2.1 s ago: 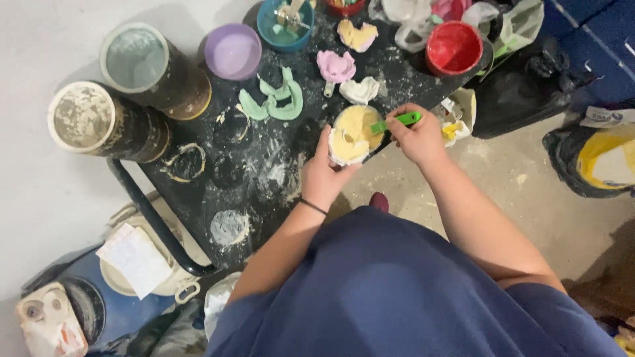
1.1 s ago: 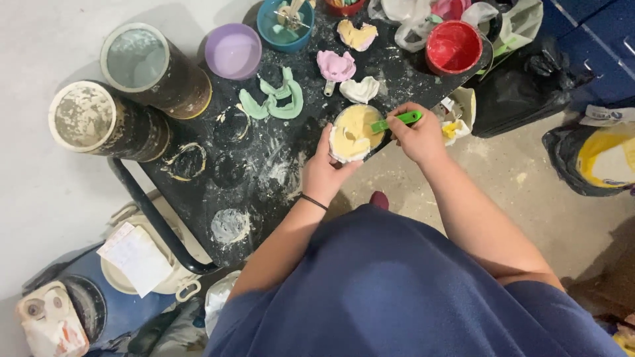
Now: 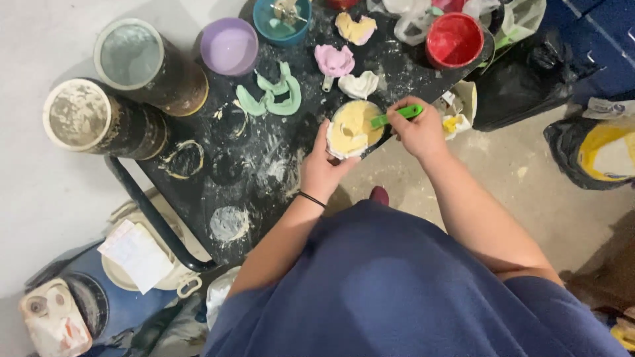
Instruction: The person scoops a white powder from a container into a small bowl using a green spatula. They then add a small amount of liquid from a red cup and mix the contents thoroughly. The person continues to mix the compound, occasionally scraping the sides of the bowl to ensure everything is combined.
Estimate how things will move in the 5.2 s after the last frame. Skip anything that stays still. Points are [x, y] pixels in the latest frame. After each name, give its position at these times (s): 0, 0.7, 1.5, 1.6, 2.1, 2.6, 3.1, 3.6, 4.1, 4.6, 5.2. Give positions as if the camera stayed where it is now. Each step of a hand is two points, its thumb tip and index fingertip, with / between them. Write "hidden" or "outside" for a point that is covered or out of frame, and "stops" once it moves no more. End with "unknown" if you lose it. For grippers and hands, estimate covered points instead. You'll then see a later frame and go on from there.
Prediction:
green-handled spatula: [388, 118] [389, 118] [389, 117] [389, 116] [389, 117] [390, 118] [387, 120] [386, 100] [398, 117] [398, 114] [387, 139]
white dental impression with yellow plaster: [346, 141] [347, 141] [347, 143] [348, 141] [346, 143] [345, 142] [345, 138] [341, 122] [342, 124] [322, 118] [326, 130]
left hand: [357, 158]/[324, 123] [358, 157]/[324, 121] [356, 159]/[324, 122] [359, 159]/[326, 120] [356, 160]/[324, 121] [358, 159]/[323, 120] [355, 158]/[324, 114] [335, 147]/[343, 103] [338, 153]/[344, 101] [338, 137]/[302, 92] [336, 142]/[317, 124]
right hand: [391, 113]/[390, 114] [392, 113]/[391, 114] [392, 111]/[391, 113] [393, 110]/[390, 111] [392, 112]/[390, 114] [392, 113]/[390, 115] [390, 117]/[389, 115] [399, 92]/[394, 89] [405, 111]/[402, 104] [408, 116]/[405, 108] [398, 136]/[392, 131]

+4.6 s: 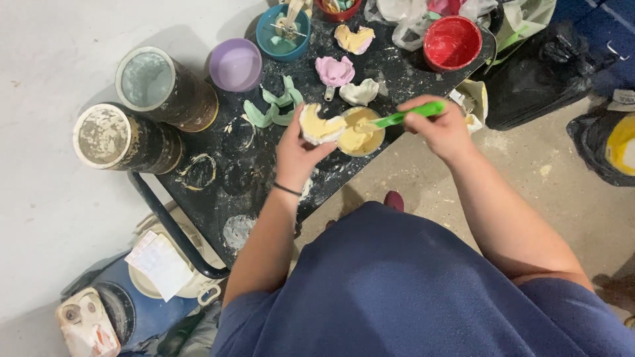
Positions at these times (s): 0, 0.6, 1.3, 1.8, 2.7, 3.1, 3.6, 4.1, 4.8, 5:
green-handled spatula: [395, 118] [388, 143] [403, 148] [395, 164] [410, 149] [416, 141] [408, 138] [385, 149] [390, 148] [394, 147]
white dental impression with yellow plaster: [320, 126] [326, 137] [340, 143] [345, 143] [335, 139] [334, 137] [333, 138] [340, 141] [345, 144] [345, 144]
left hand: [336, 143]/[301, 103] [334, 149]/[318, 132] [356, 161]/[319, 115] [359, 164]/[327, 116] [353, 159]/[314, 113] [352, 158]/[310, 112] [352, 158]/[311, 112] [360, 163]/[321, 115] [363, 165]/[327, 118] [363, 166]/[325, 119]
right hand: [405, 119]/[402, 111] [398, 139]/[392, 135] [403, 166]/[408, 147] [398, 179]/[400, 167] [414, 162]/[419, 149] [419, 154]/[426, 139] [411, 150]/[417, 136] [387, 159]/[390, 148] [391, 149]/[393, 140] [394, 148]/[397, 138]

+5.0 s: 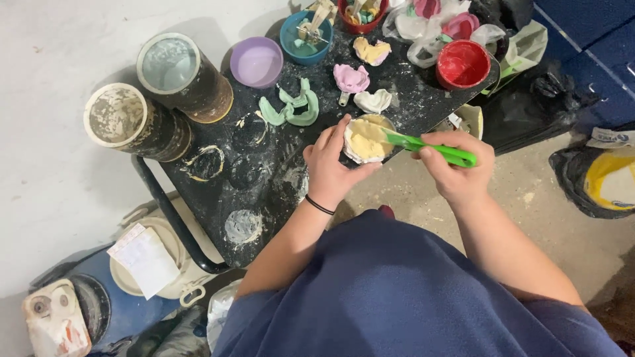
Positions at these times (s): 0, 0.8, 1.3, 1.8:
green-handled spatula: [417, 146] [384, 157] [397, 146] [391, 156]
white dental impression with yellow plaster: [364, 143] [340, 140] [331, 146] [360, 138]
left hand: [379, 165]/[347, 116] [353, 152]/[331, 131] [345, 159]/[316, 133] [381, 158]/[339, 116]
right hand: [417, 146]/[420, 137] [390, 159]/[388, 152] [425, 148]/[412, 146] [398, 166]/[397, 159]

